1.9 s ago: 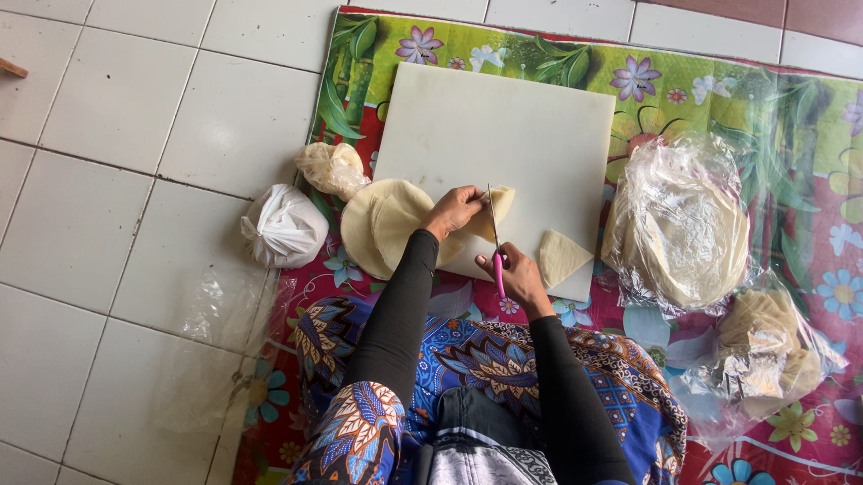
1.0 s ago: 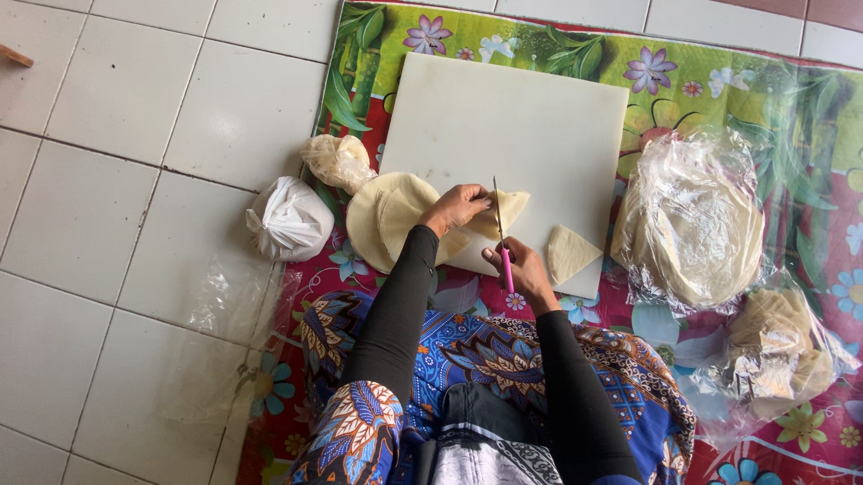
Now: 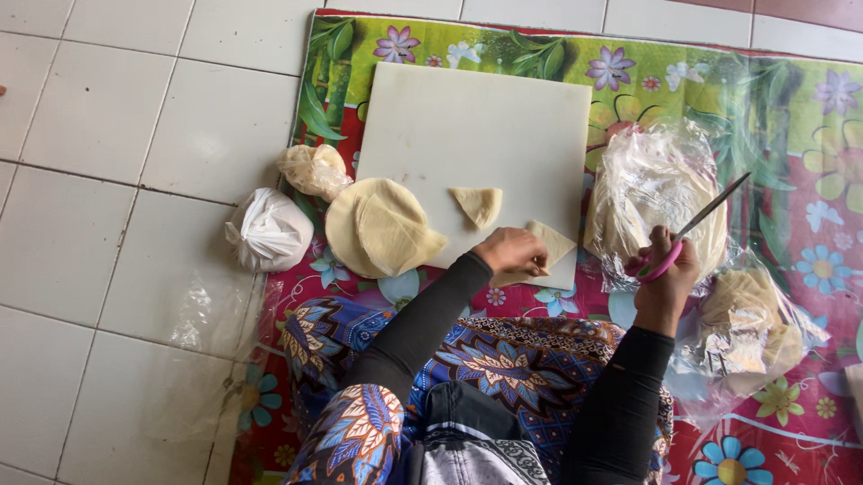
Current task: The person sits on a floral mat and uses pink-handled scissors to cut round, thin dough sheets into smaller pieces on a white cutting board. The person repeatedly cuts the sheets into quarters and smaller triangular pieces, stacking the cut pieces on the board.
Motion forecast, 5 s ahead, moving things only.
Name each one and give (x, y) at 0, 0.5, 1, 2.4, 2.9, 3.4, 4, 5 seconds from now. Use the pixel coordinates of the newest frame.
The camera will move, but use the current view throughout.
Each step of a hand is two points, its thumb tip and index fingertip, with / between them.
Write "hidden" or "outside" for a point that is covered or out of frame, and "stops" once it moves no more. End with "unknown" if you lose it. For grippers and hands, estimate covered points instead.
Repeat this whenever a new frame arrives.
pink-handled scissors: (681, 236) (678, 233) (670, 235) (681, 234) (672, 233) (550, 231) (487, 223) (502, 234)
half-round stack of dough sheets: (395, 236) (395, 236) (395, 236) (395, 236) (395, 236) (395, 236) (400, 221) (391, 199)
triangular dough wedge: (520, 267) (549, 252) (553, 244) (553, 244) hidden hidden hidden hidden
folded triangular dough wedge: (477, 205) (477, 205) (473, 207) (525, 231) (551, 239) (556, 250) stops
left hand: (541, 273)/(540, 263) (569, 243)/(571, 232) (479, 215)/(465, 186) (519, 232)/(529, 226) (560, 243)/(545, 245) (398, 239)/(377, 236) (397, 247)/(401, 241) (390, 206)/(378, 201)
right hand: (659, 228)/(656, 234) (653, 225)/(649, 230) (646, 225)/(642, 231) (655, 219)/(650, 226) (650, 220)/(646, 229) (527, 239)/(561, 219) (488, 245)/(504, 221) (402, 212)/(410, 189)

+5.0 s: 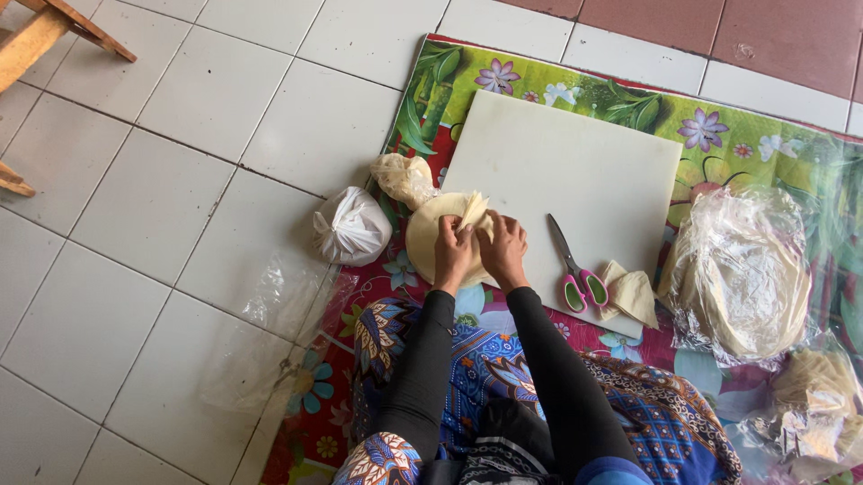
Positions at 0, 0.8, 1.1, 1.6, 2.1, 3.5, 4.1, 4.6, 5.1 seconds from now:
half-round stack of dough sheets: (475, 218) (527, 347) (553, 413) (586, 463) (583, 462) (531, 276) (531, 248) (527, 244) (536, 252)
left hand: (470, 225)/(460, 219) (507, 306)/(513, 290) (529, 342)/(535, 327) (538, 367)/(544, 355) (546, 357)/(548, 342) (492, 223)/(490, 220) (519, 253)/(517, 258) (494, 235)/(503, 227) (528, 258)/(527, 256)
right hand: (479, 233)/(490, 212) (538, 311)/(551, 303) (555, 345)/(568, 343) (574, 375)/(593, 369) (572, 371)/(595, 331) (566, 276)/(562, 274) (568, 246)/(565, 246) (558, 240)/(555, 239) (591, 250)/(595, 242)

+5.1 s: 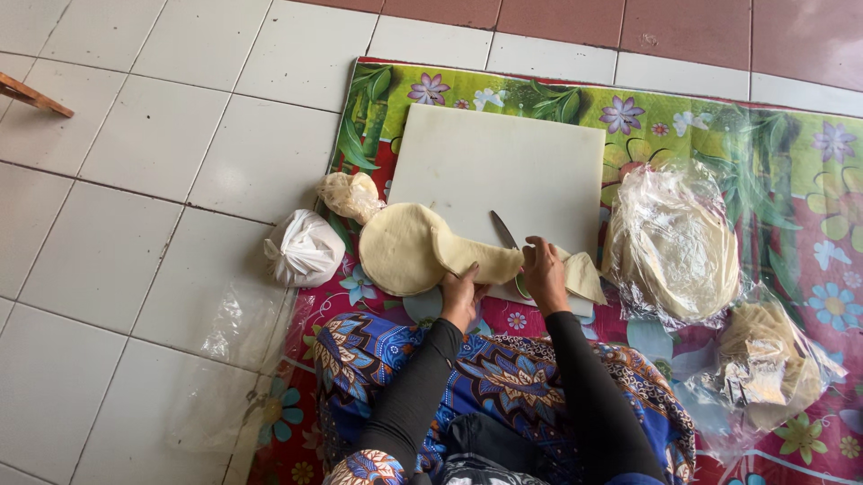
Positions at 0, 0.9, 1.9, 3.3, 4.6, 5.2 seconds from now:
pink-handled scissors: (514, 248) (542, 307) (500, 302) (501, 294) (507, 283) (514, 266)
half-round stack of dough sheets: (476, 257) (475, 256) (481, 255) (477, 256) (470, 258) (479, 280)
left hand: (474, 265)/(474, 263) (486, 270)/(484, 269) (488, 268)/(491, 269) (488, 271)/(488, 271) (489, 274)/(490, 275) (479, 282)/(486, 289)
right hand: (527, 250)/(530, 241) (547, 333)/(546, 322) (491, 308)/(490, 315) (486, 296)/(491, 307) (494, 286)/(495, 295) (493, 287)/(502, 271)

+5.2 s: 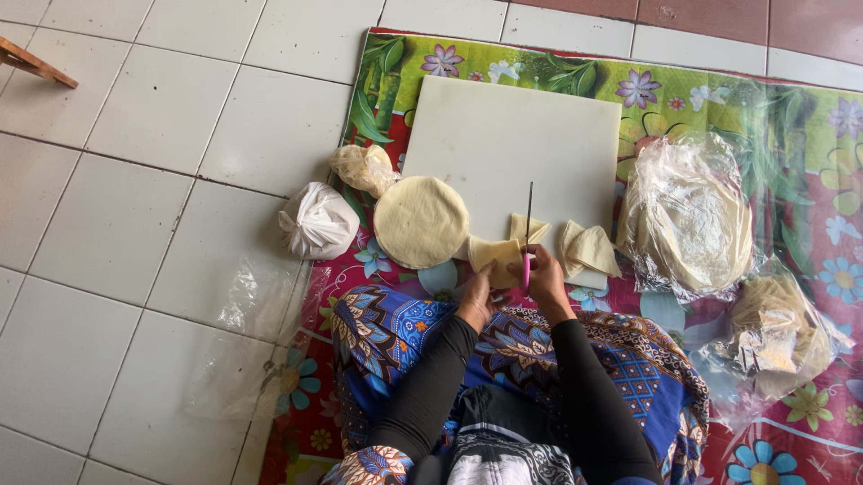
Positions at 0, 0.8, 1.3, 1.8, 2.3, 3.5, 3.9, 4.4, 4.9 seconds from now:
pink-handled scissors: (527, 247) (513, 296) (501, 312) (491, 298) (490, 297) (491, 276) (490, 271) (497, 275) (499, 274)
half-round stack of dough sheets: (494, 260) (478, 256) (483, 254) (484, 252) (482, 251) (479, 245) (474, 237) (477, 226) (475, 227)
left hand: (493, 262)/(499, 269) (471, 259)/(466, 255) (476, 258)/(476, 258) (476, 258)/(476, 259) (476, 257)/(474, 259) (474, 254)/(472, 251) (470, 244)/(472, 238) (468, 236)/(495, 230) (471, 238)/(479, 236)
right hand: (508, 266)/(517, 250) (503, 306)/(504, 302) (492, 321)/(495, 327) (478, 302)/(481, 310) (477, 303)/(479, 312) (479, 280)/(482, 291) (486, 277)/(480, 282) (499, 283)/(482, 281) (498, 288)/(481, 283)

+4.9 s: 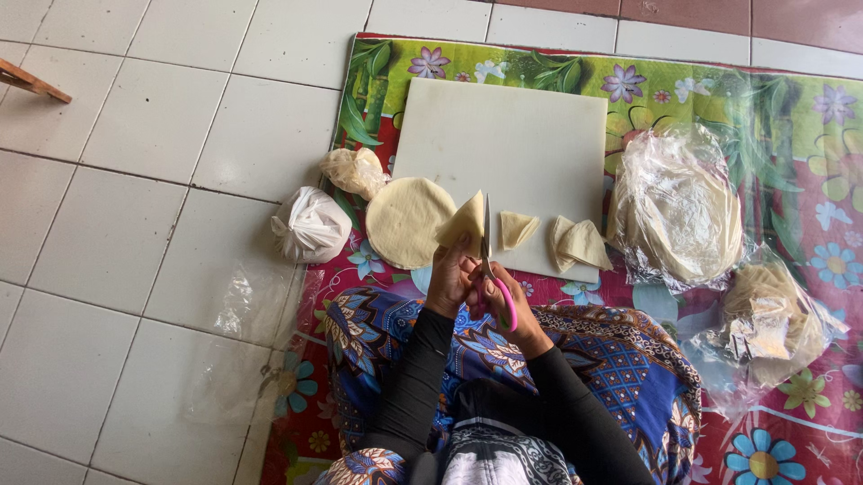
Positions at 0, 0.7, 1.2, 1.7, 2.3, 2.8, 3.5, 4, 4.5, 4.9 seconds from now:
pink-handled scissors: (488, 268) (487, 269) (498, 263) (517, 259) (490, 287) (488, 287) (484, 286) (497, 284) stops
half-round stack of dough sheets: (465, 224) (465, 226) (473, 233) (455, 229) (488, 227) (505, 234) (598, 236) (590, 243) stops
small triangular dough wedge: (516, 228) (516, 228) (516, 228) (516, 228) (516, 228) (522, 229) (610, 238) hidden hidden hidden
left hand: (462, 234)/(469, 232) (463, 236)/(470, 226) (475, 242)/(480, 234) (451, 235)/(453, 223) (495, 235)/(496, 223) (521, 243)/(485, 220) (604, 246)/(582, 220) (469, 209)/(439, 198) (400, 235)/(374, 246) (403, 220)/(390, 220)
right hand: (487, 282)/(471, 278) (478, 282)/(474, 282) (491, 274)/(486, 275) (501, 274)/(512, 267) (493, 298)/(499, 292) (495, 317)/(498, 308) (494, 307)/(499, 301) (502, 301)/(510, 291) stops

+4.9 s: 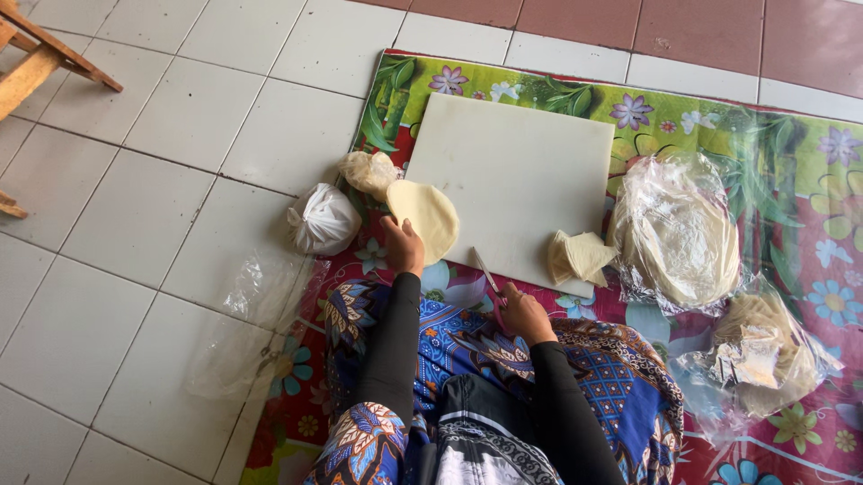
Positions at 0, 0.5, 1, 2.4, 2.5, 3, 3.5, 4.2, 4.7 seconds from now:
pink-handled scissors: (494, 288) (497, 287) (504, 284) (484, 255) stops
round stack of dough sheets: (422, 221) (503, 177) (488, 199) (491, 203) stops
left hand: (408, 220)/(396, 218) (475, 169)/(465, 163) (468, 217)/(460, 220) (482, 232)/(481, 234) (482, 233)/(481, 234) (470, 227)/(469, 237) (481, 216)/(473, 191) (482, 216)/(480, 192) (483, 242)/(487, 215)
right hand: (493, 304)/(505, 293) (497, 300)/(508, 293) (497, 302)/(510, 291) (474, 255)/(474, 270) (474, 254)/(472, 270) (473, 260)/(477, 275) (470, 262)/(477, 275) (472, 263)/(477, 274) (477, 255)/(479, 271)

